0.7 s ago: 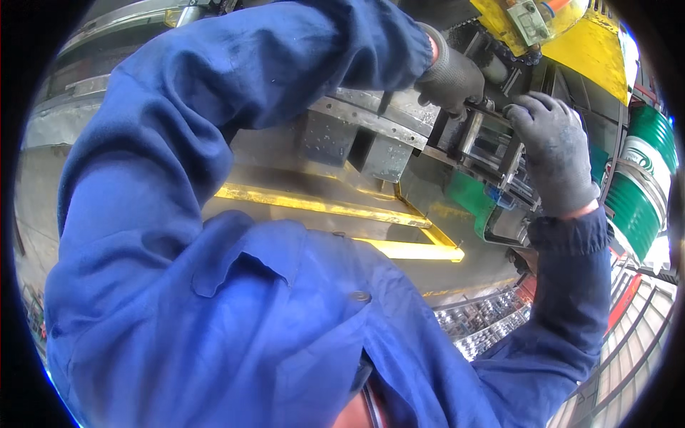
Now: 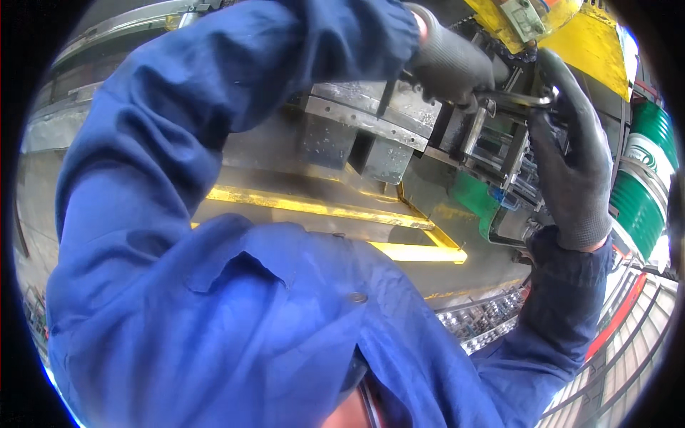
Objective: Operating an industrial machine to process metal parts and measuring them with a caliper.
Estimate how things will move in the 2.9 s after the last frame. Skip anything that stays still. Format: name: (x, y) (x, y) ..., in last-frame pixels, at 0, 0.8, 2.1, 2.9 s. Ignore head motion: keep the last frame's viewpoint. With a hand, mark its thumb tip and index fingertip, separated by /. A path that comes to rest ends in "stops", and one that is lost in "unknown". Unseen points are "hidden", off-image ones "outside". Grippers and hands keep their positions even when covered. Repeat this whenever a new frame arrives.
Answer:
L-shaped metal hex key: (519, 100) (471, 75) stops
left hand: (460, 97)/(460, 100) (426, 79)/(421, 81) (430, 77)/(433, 80) (431, 78)/(438, 78)
right hand: (535, 119)/(550, 63) (492, 87)/(492, 105) (480, 92)/(481, 66) (496, 105)/(493, 75)

